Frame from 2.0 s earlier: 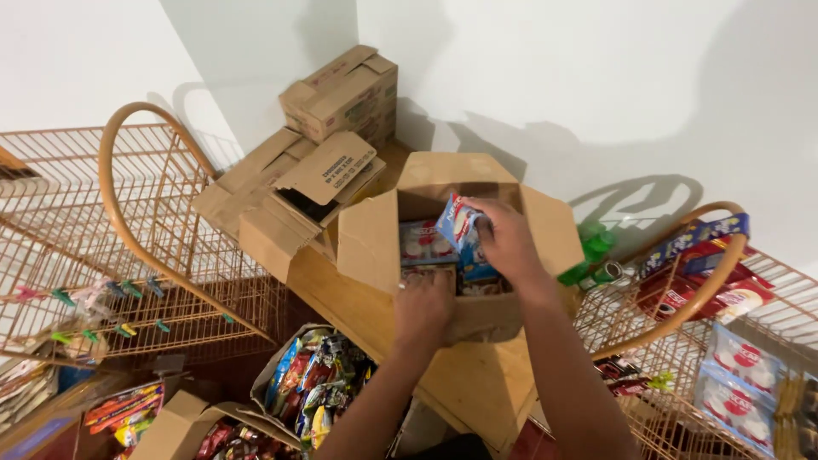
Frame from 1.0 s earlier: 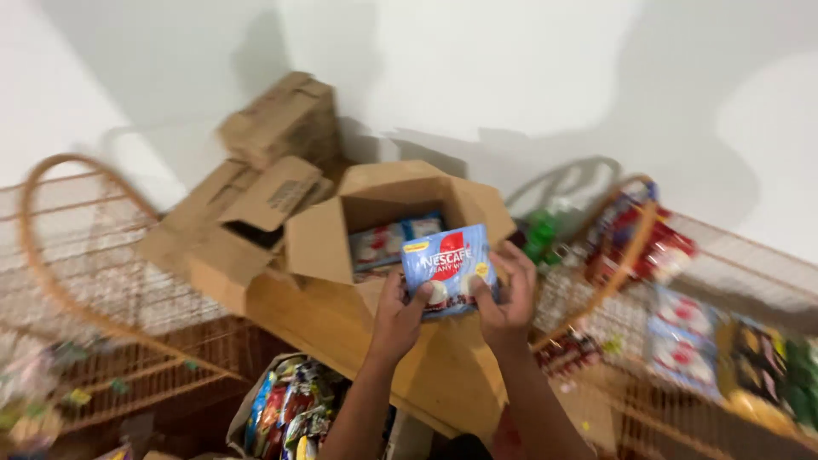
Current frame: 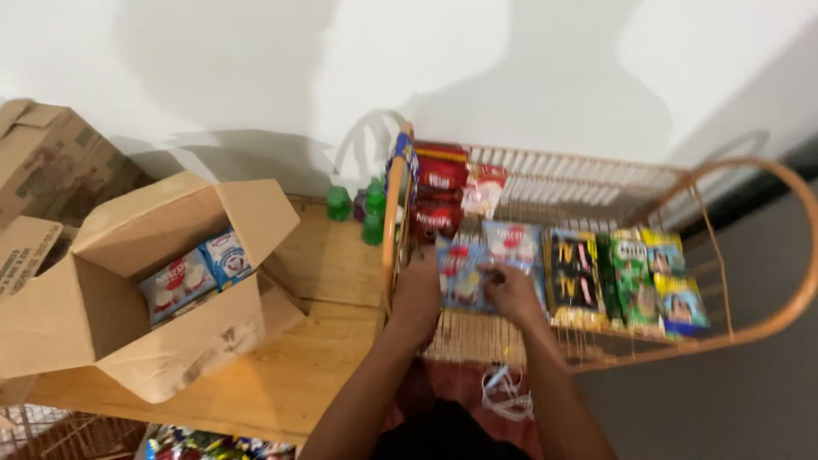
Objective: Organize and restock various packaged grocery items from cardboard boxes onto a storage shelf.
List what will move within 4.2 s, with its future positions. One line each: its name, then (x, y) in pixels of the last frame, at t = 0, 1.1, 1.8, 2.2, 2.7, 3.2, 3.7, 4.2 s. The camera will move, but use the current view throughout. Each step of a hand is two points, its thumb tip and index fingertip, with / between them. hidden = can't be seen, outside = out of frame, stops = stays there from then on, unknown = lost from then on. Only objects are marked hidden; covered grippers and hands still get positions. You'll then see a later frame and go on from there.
folded blue Nescafe sachet strip: (178, 282) (178, 282) (178, 282) (178, 282) (178, 282) (208, 302) (211, 301) (205, 297)
open cardboard box of sachets: (160, 287) (160, 287) (160, 287) (160, 287) (160, 287) (181, 308) (149, 315) (105, 324)
left hand: (437, 270)/(436, 251) (443, 288)/(437, 282) (449, 286)/(445, 281) (461, 289)/(458, 280) (169, 294)/(176, 296) (200, 369)/(166, 319) (200, 357)/(167, 323) (199, 359)/(169, 328)
right hand: (486, 283)/(482, 268) (485, 289)/(484, 281) (481, 285)/(485, 276) (478, 261)/(479, 255) (270, 291)/(271, 286) (223, 293)/(209, 284) (222, 316)/(207, 294) (215, 302)/(237, 280)

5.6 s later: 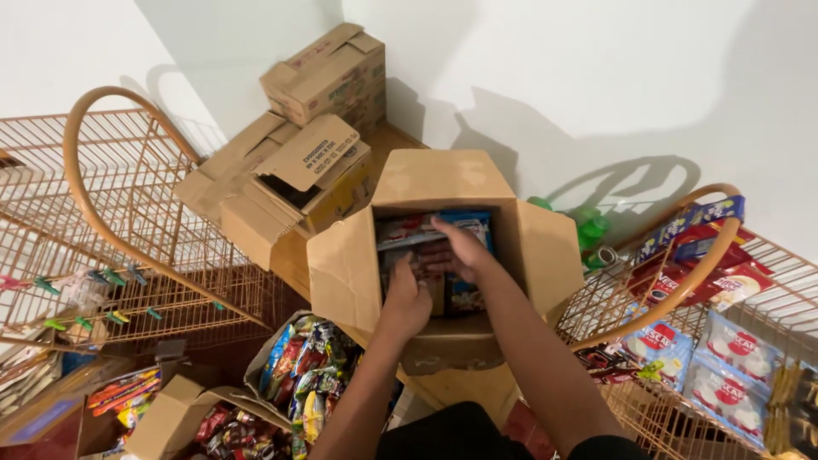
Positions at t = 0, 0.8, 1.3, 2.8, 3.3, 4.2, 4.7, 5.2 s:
folded blue Nescafe sachet strip: (409, 238) (439, 205) (447, 205) (650, 302) (805, 427) (798, 373) outside outside
folded blue Nescafe sachet strip: (732, 373) (732, 373) (732, 373) (732, 373) (732, 373) (710, 369) (698, 368) (692, 365)
left hand: (419, 284)/(409, 251) (392, 194)/(409, 193) (426, 210)/(429, 196) (594, 268)/(599, 270) outside (778, 331)/(774, 334) (712, 358)/(676, 329) (698, 357)/(670, 331)
right hand: (435, 221)/(425, 234) (466, 233)/(459, 195) (483, 219)/(478, 187) (686, 343)/(672, 332) (800, 450)/(803, 416) outside outside outside

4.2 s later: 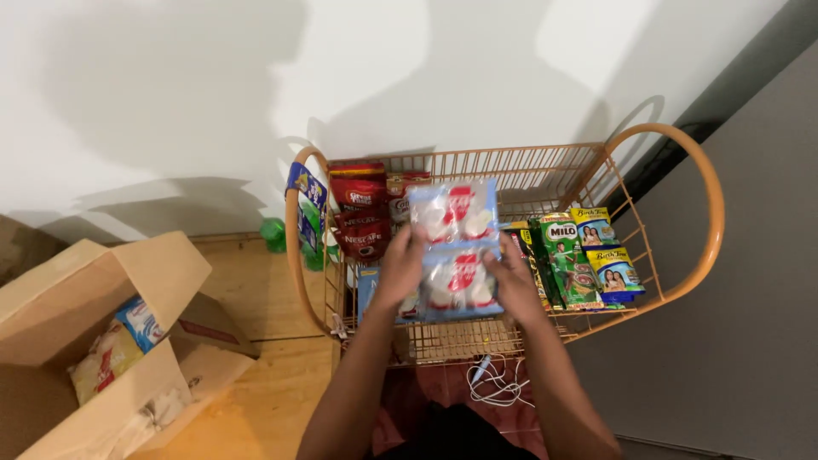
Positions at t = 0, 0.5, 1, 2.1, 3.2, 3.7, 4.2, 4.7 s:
folded blue Nescafe sachet strip: (458, 249) (513, 233) (518, 242) (381, 231) (377, 238) (379, 244) stops
folded blue Nescafe sachet strip: (448, 270) (446, 276) (448, 273) (451, 256) (456, 254) (456, 262) stops
left hand: (421, 230)/(433, 229) (444, 263)/(416, 257) (444, 266)/(419, 260) (362, 226)/(342, 212) (362, 227)/(343, 214) (366, 230)/(348, 220) stops
right hand: (484, 256)/(483, 231) (541, 246)/(547, 223) (547, 255)/(551, 231) (469, 253)/(466, 232) (442, 314)/(444, 273) (469, 309)/(438, 292) (467, 295)/(451, 284) (435, 312)/(441, 304)

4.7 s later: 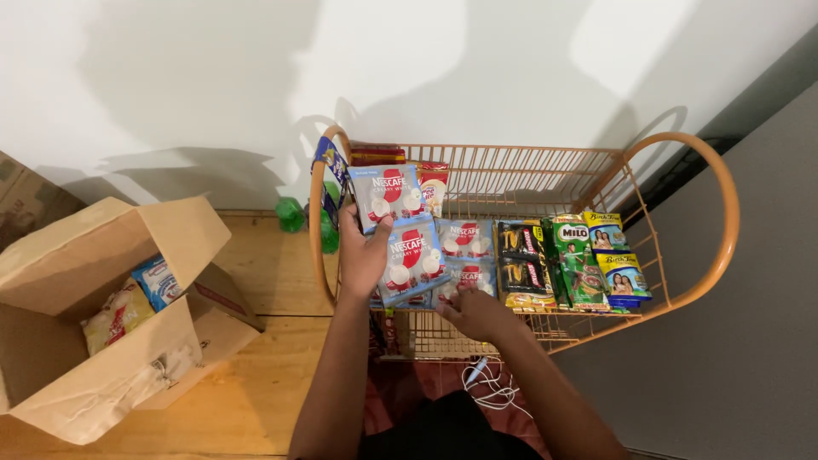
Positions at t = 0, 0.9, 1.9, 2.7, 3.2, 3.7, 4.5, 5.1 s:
folded blue Nescafe sachet strip: (400, 231) (464, 252) (464, 261) (460, 263) (463, 260) (459, 266) stops
left hand: (388, 217)/(370, 204) (455, 254)/(446, 238) (443, 260)/(434, 242) (439, 251)/(432, 247) (441, 258)/(428, 243) (415, 287)/(411, 269) (148, 304)/(140, 300) (139, 367)/(124, 354)
right hand: (440, 304)/(446, 298) (454, 313)/(455, 290) (438, 316)/(452, 296) (439, 320)/(448, 301) (442, 318)/(453, 293) (440, 304)/(446, 293) (266, 339)/(265, 320) (117, 317)/(114, 315)

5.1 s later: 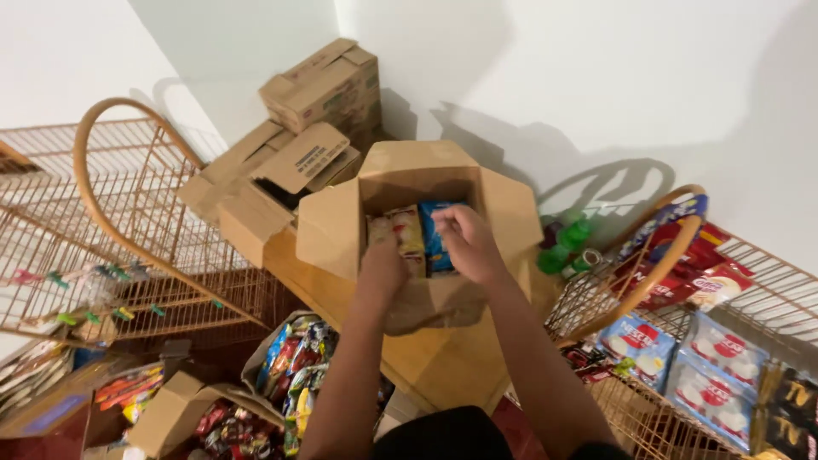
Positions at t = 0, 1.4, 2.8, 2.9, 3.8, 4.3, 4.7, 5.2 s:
yellow Nescafe sachet strip: (403, 236) (409, 268) (413, 263) (413, 263) (415, 263) (416, 252) (456, 158) (461, 65)
open cardboard box of sachets: (419, 233) (440, 267) (437, 259) (436, 258) (435, 258) (428, 253) (422, 234) (391, 229)
left hand: (401, 257)/(397, 241) (383, 222)/(395, 198) (391, 209)/(399, 184) (390, 209)/(398, 183) (392, 209)/(398, 183) (394, 200)/(394, 179) (367, 186)/(377, 178) (397, 199)/(392, 170)
right hand: (443, 222)/(437, 217) (410, 270)/(411, 268) (432, 250)/(436, 244) (430, 254)/(438, 243) (440, 259)/(442, 252) (429, 233)/(419, 230) (503, 158)/(495, 137) (546, 32)/(538, 10)

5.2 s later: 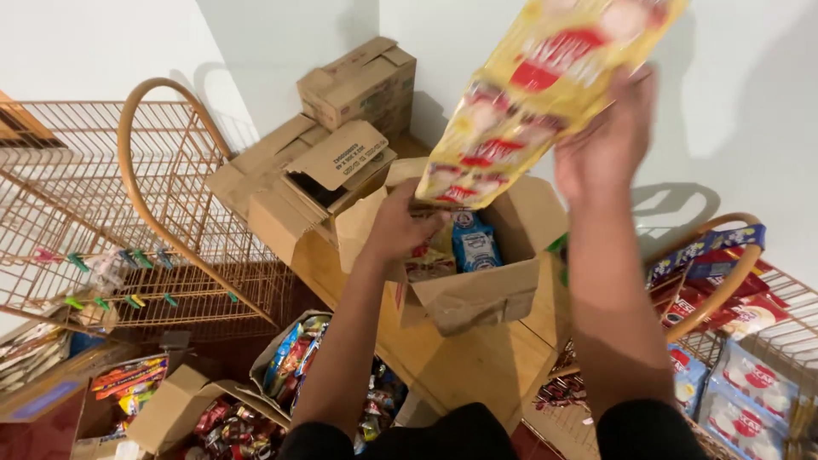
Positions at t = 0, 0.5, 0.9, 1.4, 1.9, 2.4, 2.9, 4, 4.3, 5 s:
yellow Nescafe sachet strip: (537, 89) (516, 201) (485, 225) (527, 152) (573, 117) (704, 54) (584, 259) (532, 420) (517, 428) (547, 417)
left hand: (443, 213)/(437, 184) (483, 243)/(480, 231) (476, 176)/(464, 137) (490, 119)/(480, 99) (480, 225)/(486, 176) (483, 140)/(489, 126) (546, 224)/(566, 230) (495, 389)/(499, 380) (455, 410)/(467, 395) (508, 411)/(530, 417)
right hand: (631, 67)/(620, 45) (568, 106)/(570, 104) (501, 189)/(483, 180) (493, 210)/(518, 159) (486, 193)/(503, 153) (551, 257)/(556, 223) (585, 328)/(586, 301) (562, 394)/(546, 383) (560, 399)/(550, 392) (568, 415)/(586, 382)

